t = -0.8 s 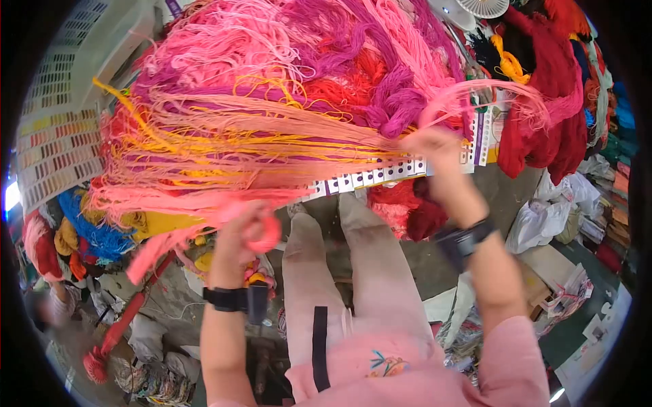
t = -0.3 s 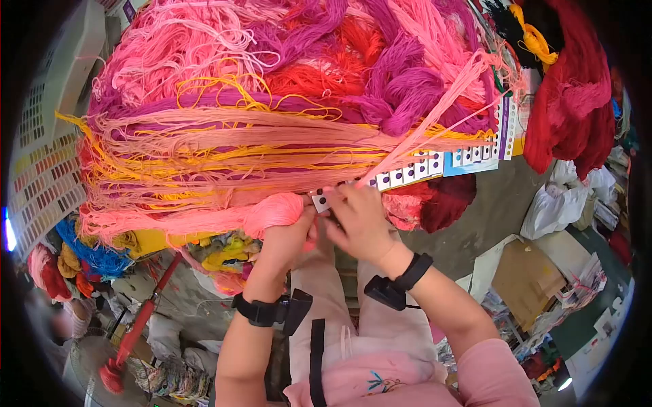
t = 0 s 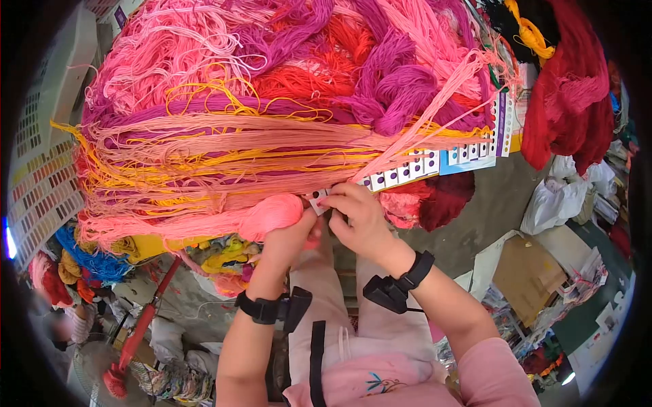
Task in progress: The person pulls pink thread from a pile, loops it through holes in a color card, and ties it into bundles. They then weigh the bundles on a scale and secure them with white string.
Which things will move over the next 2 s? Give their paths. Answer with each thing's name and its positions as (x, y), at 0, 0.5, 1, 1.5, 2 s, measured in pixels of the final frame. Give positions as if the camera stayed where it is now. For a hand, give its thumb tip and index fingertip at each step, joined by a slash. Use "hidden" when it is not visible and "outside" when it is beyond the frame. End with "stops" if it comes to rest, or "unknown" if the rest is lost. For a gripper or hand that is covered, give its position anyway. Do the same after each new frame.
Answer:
pink thread skein: (271, 215) (262, 233) (221, 239) (163, 272) (251, 210)
length of pink thread strands: (422, 122) (412, 138) (368, 167) (246, 217) (208, 224)
left hand: (310, 210)/(314, 211) (283, 221)/(296, 208) (196, 211)/(206, 205) (138, 261)/(146, 245) (280, 214)/(281, 214)
right hand: (336, 215)/(326, 203) (337, 210)/(329, 197) (318, 215)/(321, 196) (316, 213)/(320, 197) (316, 222)/(319, 199)

